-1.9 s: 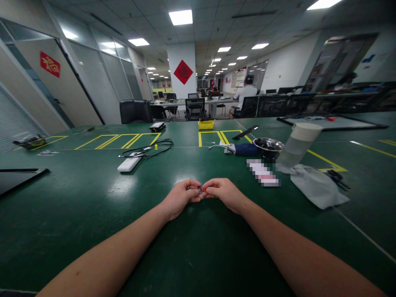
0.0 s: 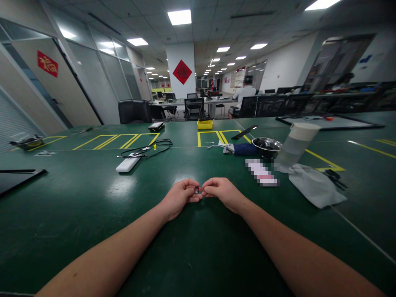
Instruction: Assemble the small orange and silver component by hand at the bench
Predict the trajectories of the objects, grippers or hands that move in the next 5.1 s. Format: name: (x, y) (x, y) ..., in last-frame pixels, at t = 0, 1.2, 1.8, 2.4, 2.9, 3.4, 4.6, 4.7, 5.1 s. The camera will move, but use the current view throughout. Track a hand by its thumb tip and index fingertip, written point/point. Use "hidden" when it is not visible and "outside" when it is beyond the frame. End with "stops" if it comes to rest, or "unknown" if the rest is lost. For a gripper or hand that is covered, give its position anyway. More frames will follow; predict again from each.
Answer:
left hand: (198, 190)/(199, 186) (199, 194)/(200, 186) (198, 191)/(200, 186) (196, 195)/(200, 185) (200, 194)/(200, 186) (196, 189)/(198, 184) (195, 184)/(200, 184) (194, 182)/(200, 184) (200, 194)/(201, 186)
right hand: (203, 190)/(202, 189) (206, 191)/(200, 188) (203, 192)/(202, 188) (205, 186)/(202, 187) (203, 192)/(202, 190) (207, 176)/(202, 186) (208, 176)/(202, 186) (210, 175)/(203, 186) (202, 191)/(202, 188)

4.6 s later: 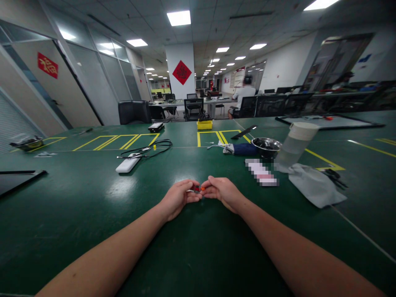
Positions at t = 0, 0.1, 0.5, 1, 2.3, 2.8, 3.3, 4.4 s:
left hand: (195, 184)/(200, 185) (194, 182)/(200, 184) (200, 194)/(200, 186) (198, 194)/(200, 189) (199, 193)/(199, 189) stops
right hand: (207, 176)/(202, 186) (209, 175)/(202, 187) (202, 191)/(201, 189) (203, 192)/(201, 184) (205, 189)/(204, 184) (202, 194)/(202, 187) stops

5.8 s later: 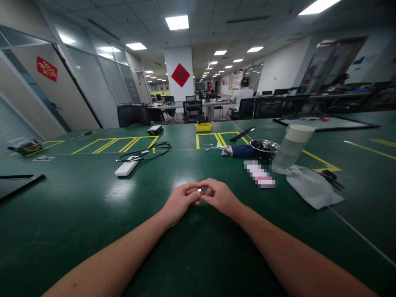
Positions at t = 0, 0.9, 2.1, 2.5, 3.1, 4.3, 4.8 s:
small silver and dark red connector: (199, 190) hidden hidden hidden hidden (193, 196) (191, 196)
left hand: (201, 193)/(204, 186) (198, 200)/(203, 201) (54, 215)/(49, 226) unknown
right hand: (201, 197)/(197, 188) (205, 186)/(202, 184) (205, 187)/(204, 192) (205, 187)/(204, 193) (205, 187)/(204, 192) (205, 197)/(199, 196) (202, 195)/(197, 197)

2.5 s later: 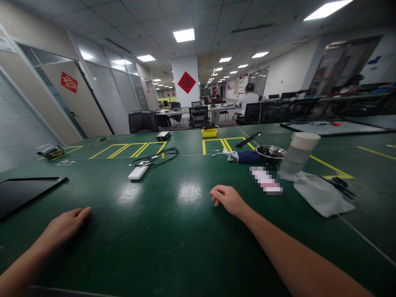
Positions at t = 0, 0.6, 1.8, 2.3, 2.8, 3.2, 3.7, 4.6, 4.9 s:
right hand: (212, 192)/(211, 198) (212, 192)/(211, 197) (212, 202)/(206, 201) (209, 200)/(205, 202) (210, 202)/(205, 201) stops

